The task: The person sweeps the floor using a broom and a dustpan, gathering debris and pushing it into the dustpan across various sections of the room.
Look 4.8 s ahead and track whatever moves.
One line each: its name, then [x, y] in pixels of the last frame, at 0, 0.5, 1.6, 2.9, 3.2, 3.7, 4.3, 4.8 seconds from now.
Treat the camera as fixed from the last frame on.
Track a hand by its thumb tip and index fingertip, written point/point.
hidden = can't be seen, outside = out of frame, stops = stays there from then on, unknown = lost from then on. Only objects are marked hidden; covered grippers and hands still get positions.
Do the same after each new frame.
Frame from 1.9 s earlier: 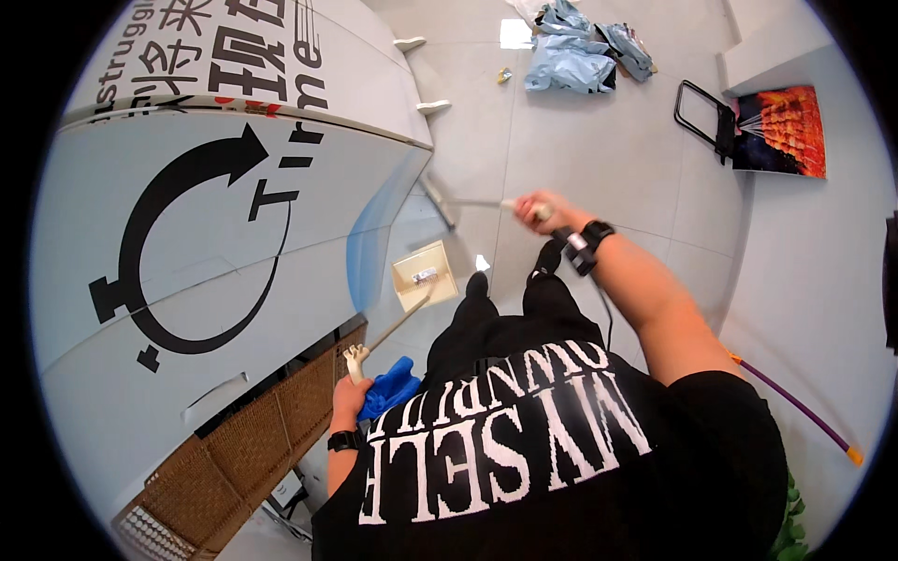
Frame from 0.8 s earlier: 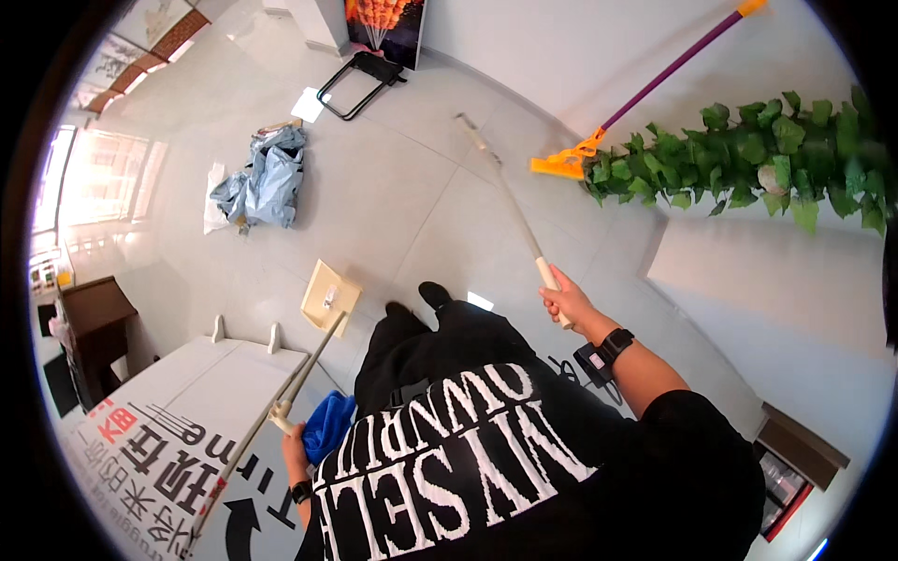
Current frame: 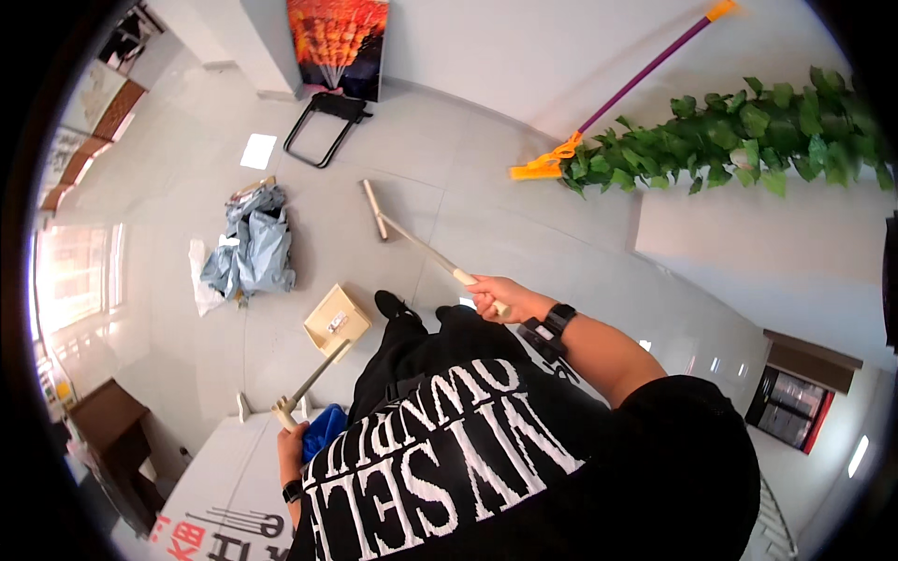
cream-handled broom: [425, 248] [509, 188] [393, 137] [244, 237] [215, 239] [226, 124] [149, 199] [193, 282]
cream long-handled dustpan: [337, 328] [338, 282] [326, 274] [312, 356] [294, 358] [259, 333] [266, 333] [336, 337]
blue cloth: [324, 431] [300, 387] [368, 384] [371, 442] [360, 437] [333, 412] [351, 355] [424, 314]
large grey-blue mailer bag: [264, 257] [264, 257] [264, 257] [264, 257] [234, 278] stops
small crumpled grey-blue mailer bag: [222, 269] [222, 269] [222, 269] [222, 269] [199, 301] [202, 311] stops
grey mailer bag with cardboard: [257, 202] [257, 202] [257, 202] [257, 202] [182, 241] [157, 264] stops
left hand: [306, 424]/[306, 431] [284, 380]/[283, 388] [346, 393]/[351, 403] [353, 449]/[359, 455] [342, 442]/[347, 448] [319, 423]/[328, 429] [343, 388]/[357, 388] [428, 355]/[438, 345]
right hand: [474, 290]/[465, 282] [524, 223]/[524, 229] [419, 175]/[417, 170] [252, 262]/[257, 261] [254, 240]/[255, 237] [240, 148]/[243, 143] [172, 176]/[173, 175] [190, 200]/[195, 215]

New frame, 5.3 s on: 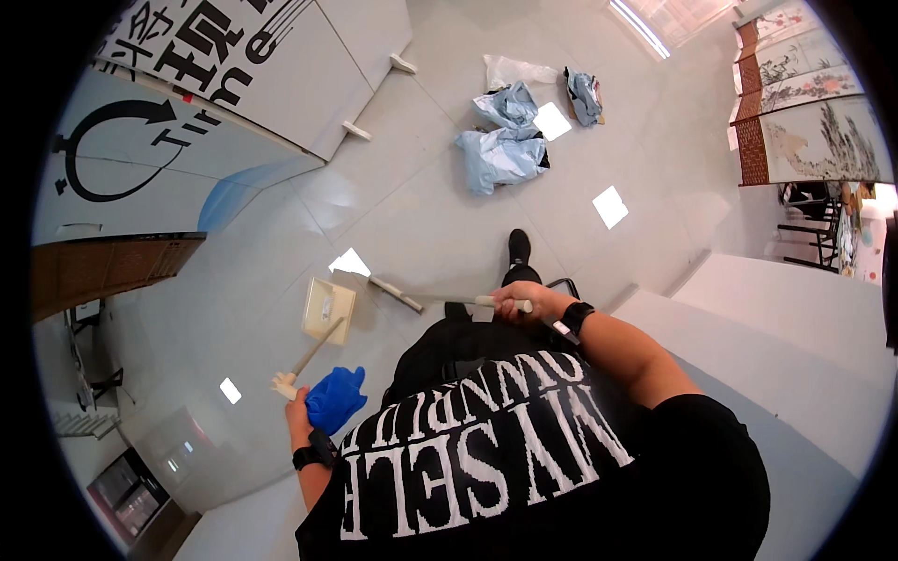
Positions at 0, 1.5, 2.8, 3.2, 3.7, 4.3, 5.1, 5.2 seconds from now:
cream-handled broom: [446, 299] [614, 160] [520, 87] [524, 63] [420, 63] [547, 13] outside outside
cream long-handled dustpan: [327, 318] [436, 197] [416, 216] [396, 203] [408, 175] [428, 110] [464, 12] [467, 5]
blue cloth: [335, 398] [415, 289] [393, 305] [385, 297] [384, 265] [401, 165] [424, 38] [423, 27]
small crumpled grey-blue mailer bag: [507, 107] [507, 107] [507, 107] [507, 107] [507, 107] [507, 107] [507, 107] [567, 13]
white translucent plastic bag: [518, 70] [518, 70] [518, 70] [518, 70] [518, 70] [518, 70] outside outside
left hand: [304, 388]/[309, 395] [374, 277]/[381, 290] [373, 294]/[374, 310] [363, 286]/[364, 302] [363, 253]/[362, 275] [378, 154]/[370, 176] [410, 23]/[403, 34] [412, 14]/[406, 24]
right hand: [498, 298]/[494, 302] [677, 185]/[662, 183] [578, 91]/[580, 96] [564, 91]/[560, 90] [458, 66]/[463, 68] [591, 29]/[588, 31] [609, 4]/[608, 6] [618, 0]/[617, 3]

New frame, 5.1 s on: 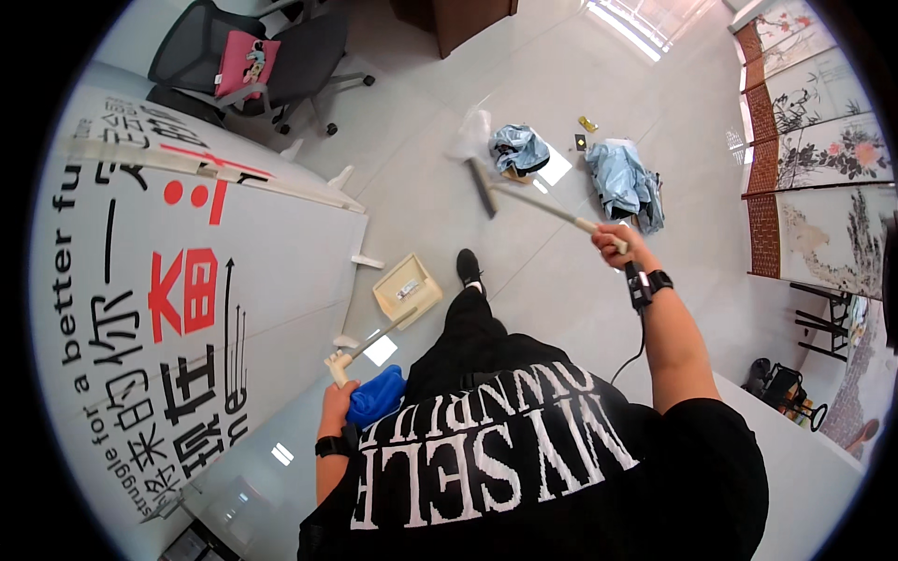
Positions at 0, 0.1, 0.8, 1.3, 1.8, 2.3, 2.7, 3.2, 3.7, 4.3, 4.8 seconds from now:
cream-handled broom: [540, 205] [572, 183] [567, 265] [580, 130] [510, 91] [617, 24] [590, 2] outside outside [637, 40] [671, 131]
cream long-handled dustpan: [406, 297] [407, 285] [408, 248] [409, 224] [403, 192] [438, 104] [467, 64] [498, 46] [505, 29] stops
blue cloth: [376, 396] [369, 378] [334, 278] [343, 270] [362, 199] [411, 79] [441, 29] outside outside outside outside
small crumpled grey-blue mailer bag: [518, 149] [546, 136] [632, 103] stops
white translucent plastic bag: [473, 136] [499, 111] [571, 52] [571, 52] [571, 52] [591, 33] [613, 30] stops
left hand: [354, 381]/[354, 388] [351, 364]/[351, 371] [324, 256]/[324, 269] [334, 248]/[331, 259] [346, 185]/[337, 200] [394, 63]/[386, 74] [434, 11]/[425, 19] outside outside outside outside
right hand: [598, 224]/[596, 231] [613, 207]/[610, 213] [650, 293]/[639, 285] [620, 190]/[615, 182] [562, 111]/[563, 115] [629, 49]/[629, 50] [613, 26]/[608, 29] outside/[594, 0] [624, 18]/[622, 24] [605, 49]/[614, 66] [603, 113]/[612, 137]

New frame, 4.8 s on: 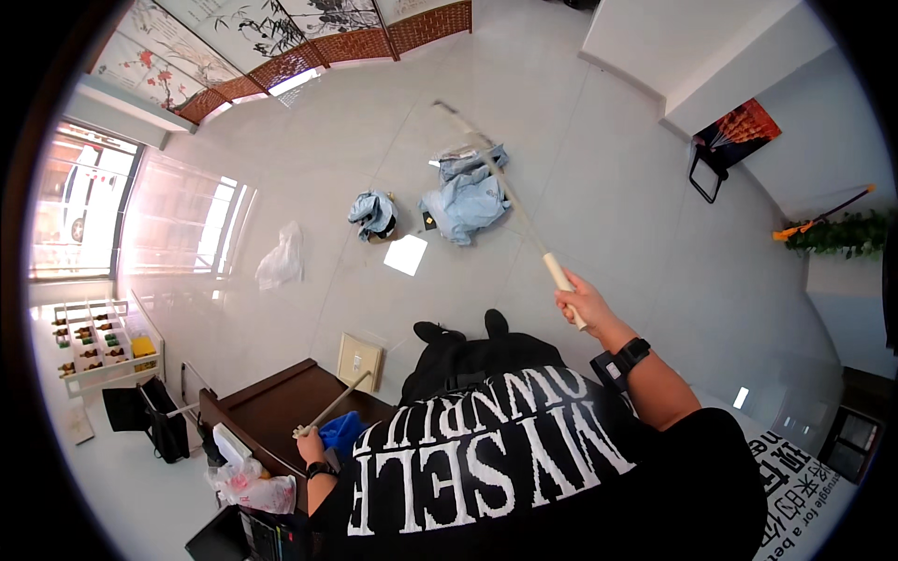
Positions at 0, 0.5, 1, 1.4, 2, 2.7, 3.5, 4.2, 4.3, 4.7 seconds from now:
cream-handled broom: [518, 206] [594, 259] [459, 254] [349, 265] [300, 264] [521, 307] [288, 291] [386, 254] [428, 266] [568, 258]
blue cloth: [341, 435] [376, 426] [354, 427] [305, 403] [305, 388] [341, 384] [270, 389] [283, 343] [289, 345] [293, 348]
large grey-blue mailer bag: [464, 206] [464, 206] [464, 206] [400, 218] [255, 242] stops
small crumpled grey-blue mailer bag: [373, 215] [373, 215] [373, 215] [347, 219] [222, 257] stops
left hand: [316, 429]/[311, 429] [342, 416]/[353, 428] [337, 422]/[341, 427] [294, 408]/[297, 409] [296, 392]/[296, 392] [326, 375]/[332, 378] [254, 389]/[263, 382] [269, 333]/[282, 336] [274, 332]/[285, 337] [291, 340]/[291, 340]
right hand: [558, 295]/[559, 271] [591, 276]/[596, 277] [461, 270]/[467, 271] [345, 279]/[351, 279] [331, 290]/[337, 290] [528, 357]/[528, 356] [278, 329]/[280, 327] [419, 326]/[425, 329] [452, 342]/[457, 347] [564, 313]/[568, 314]

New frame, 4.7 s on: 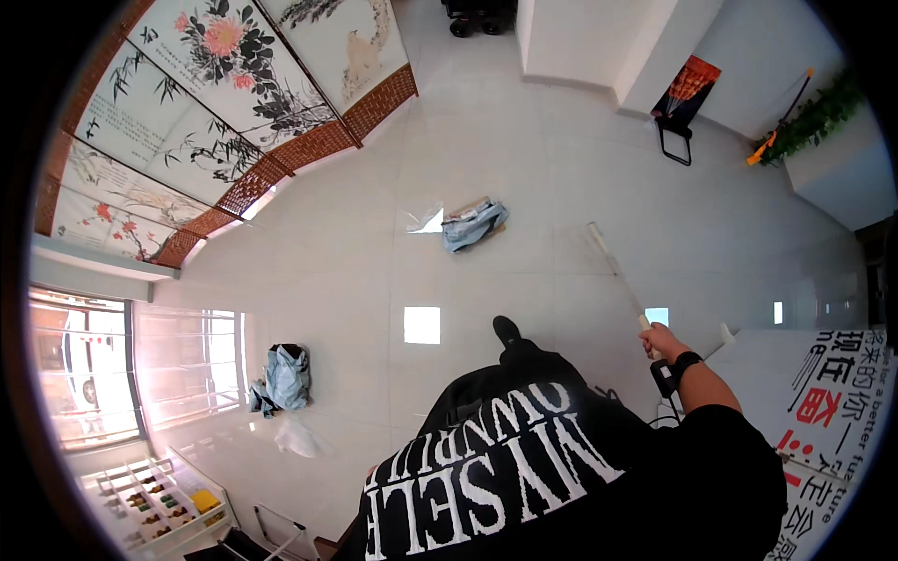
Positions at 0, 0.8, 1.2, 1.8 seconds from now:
cream-handled broom: [626, 288] [502, 243] [359, 297] [462, 289]
blue cloth: [401, 469] [410, 472] [378, 474] [354, 444]
grey mailer bag with cardboard: [474, 224] [474, 224] [348, 291] [279, 336]
left hand: [390, 462]/[389, 461] [396, 474]/[399, 481] [362, 477]/[367, 482] [341, 442]/[341, 446]
right hand: [641, 334]/[644, 334] [488, 282]/[492, 279] [371, 332]/[376, 324] [496, 355]/[501, 329]

